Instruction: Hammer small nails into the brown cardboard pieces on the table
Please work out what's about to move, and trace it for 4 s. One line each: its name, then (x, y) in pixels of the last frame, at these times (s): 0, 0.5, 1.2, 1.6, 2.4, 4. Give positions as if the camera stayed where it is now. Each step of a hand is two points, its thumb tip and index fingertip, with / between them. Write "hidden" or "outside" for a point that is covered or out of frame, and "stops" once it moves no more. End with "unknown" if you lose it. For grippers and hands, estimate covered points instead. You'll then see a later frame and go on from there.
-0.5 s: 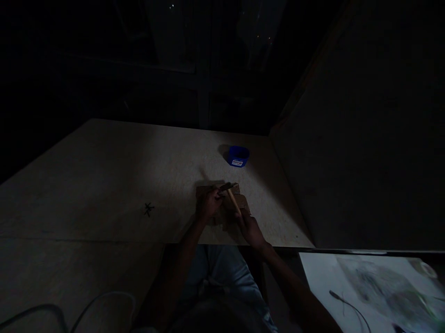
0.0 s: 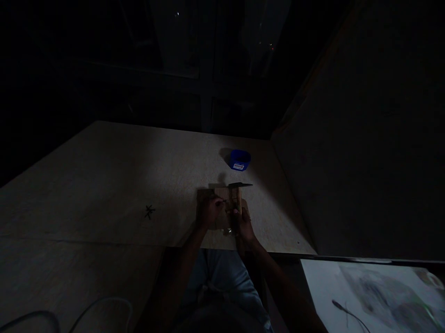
right hand: (235, 209)/(232, 211) (234, 213)/(231, 211) (240, 219)/(237, 218) (239, 218)/(238, 217) (235, 211)/(232, 208) (237, 209)/(232, 208)

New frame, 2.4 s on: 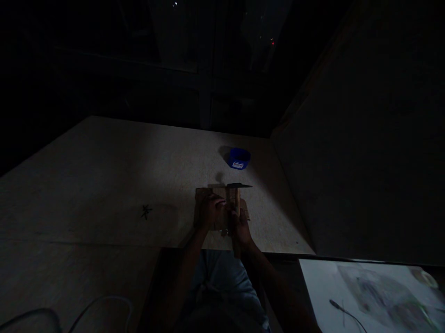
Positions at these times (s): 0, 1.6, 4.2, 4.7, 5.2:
small dark nail: hidden hidden (210, 198) (225, 201) (223, 201)
left hand: (223, 202)/(226, 202) (223, 203)/(225, 201) (211, 204)/(211, 198) (221, 201)/(222, 200) (220, 202)/(221, 201)

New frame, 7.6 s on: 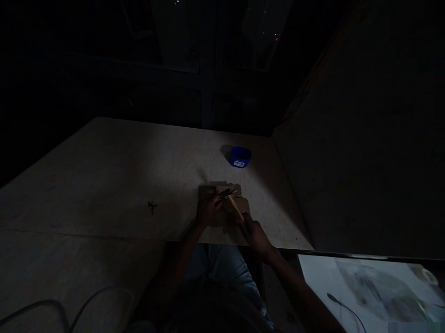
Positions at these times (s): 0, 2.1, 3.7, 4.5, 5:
wooden-handled hammer: (234, 206) (241, 200) (252, 204) (246, 203) (246, 203)
small dark nail: hidden hidden hidden (207, 202) (220, 196)
left hand: (221, 202)/(223, 196) (226, 200)/(226, 198) (150, 214)/(154, 216) (208, 203)/(208, 202) (219, 197)/(219, 196)
right hand: (239, 220)/(237, 221) (238, 207)/(235, 208) (246, 211)/(241, 220) (241, 211)/(238, 216) (241, 209)/(239, 210)

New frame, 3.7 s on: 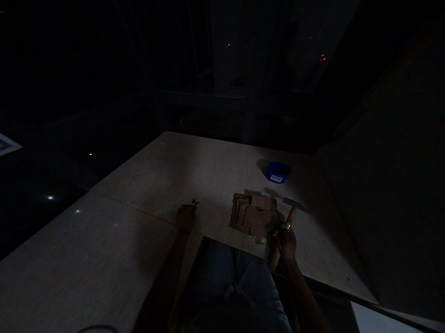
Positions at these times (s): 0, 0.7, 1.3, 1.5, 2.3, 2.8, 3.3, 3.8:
wooden-handled hammer: (290, 219) (283, 217) (283, 217) (284, 216) (284, 216) (283, 216) (281, 214) (271, 214)
small dark nail: hidden (243, 207) (255, 205) (257, 207) (257, 207) (257, 208) (255, 205) hidden
left hand: (193, 208)/(195, 210) (245, 208)/(243, 207) (254, 206)/(254, 205) (256, 207)/(257, 207) (253, 207)/(257, 209) stops
right hand: (283, 225)/(276, 233) (278, 223)/(273, 228) (278, 221)/(274, 223) (277, 220)/(274, 222) (278, 219)/(275, 221) (278, 219)/(275, 222) (278, 226)/(275, 229) (274, 228)/(270, 230)

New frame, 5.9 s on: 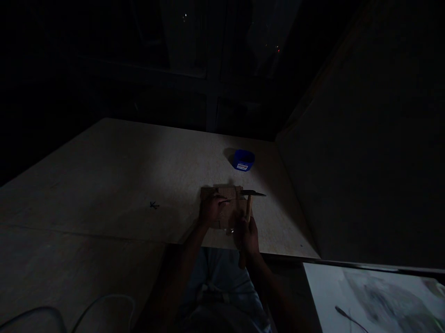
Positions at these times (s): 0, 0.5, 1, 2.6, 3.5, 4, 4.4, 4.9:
wooden-handled hammer: (248, 210) (252, 213) (256, 216) (257, 219) (258, 218) (260, 216) (259, 216) (254, 214)
small dark nail: hidden hidden hidden (140, 208) (195, 196) (196, 209) (197, 199) (219, 196)
left hand: (227, 203)/(228, 201) (227, 202)/(227, 200) (208, 201)/(210, 196) (139, 205)/(140, 203) (195, 199)/(195, 195) (192, 212)/(198, 211) (198, 201)/(197, 203) (220, 195)/(218, 195)

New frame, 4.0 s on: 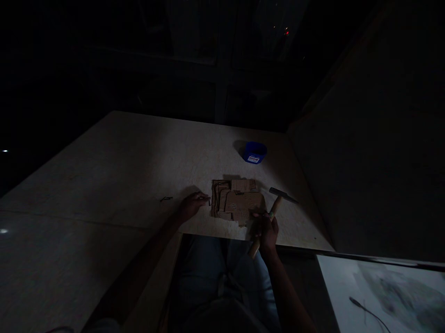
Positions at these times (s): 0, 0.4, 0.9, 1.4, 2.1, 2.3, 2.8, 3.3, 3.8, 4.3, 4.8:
wooden-handled hammer: (274, 209) (273, 209) (267, 207) (266, 207) (270, 208) (269, 207) (277, 196) (275, 203) stops
small dark nail: (209, 201) (209, 191) (232, 188) (235, 193) (232, 191) (233, 192) (231, 191) (227, 195) (232, 195) (234, 192) (238, 192)
left hand: (205, 204)/(210, 203) (210, 193)/(209, 195) (233, 188)/(230, 188) (234, 193)/(234, 193) (231, 193)/(234, 192) (230, 193)/(234, 192) (229, 193)/(232, 192) (228, 197)/(229, 197) (231, 198)/(231, 197) (235, 194)/(237, 194) (234, 193)/(238, 192)
right hand: (266, 214)/(263, 218) (266, 213)/(259, 217) (262, 211)/(259, 215) (261, 212)/(257, 213) (265, 213)/(259, 216) (264, 215)/(262, 219) (267, 205)/(271, 201) (265, 212)/(267, 213) stops

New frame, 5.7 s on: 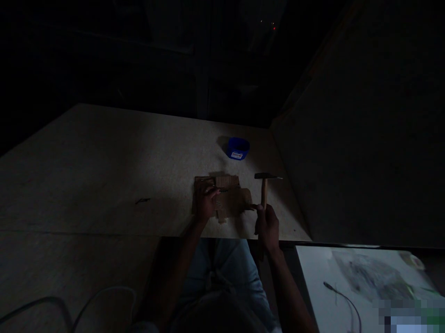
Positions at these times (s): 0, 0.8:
wooden-handled hammer: (264, 196) (237, 199)
right hand: (259, 206)/(255, 207) (238, 212)/(236, 215)

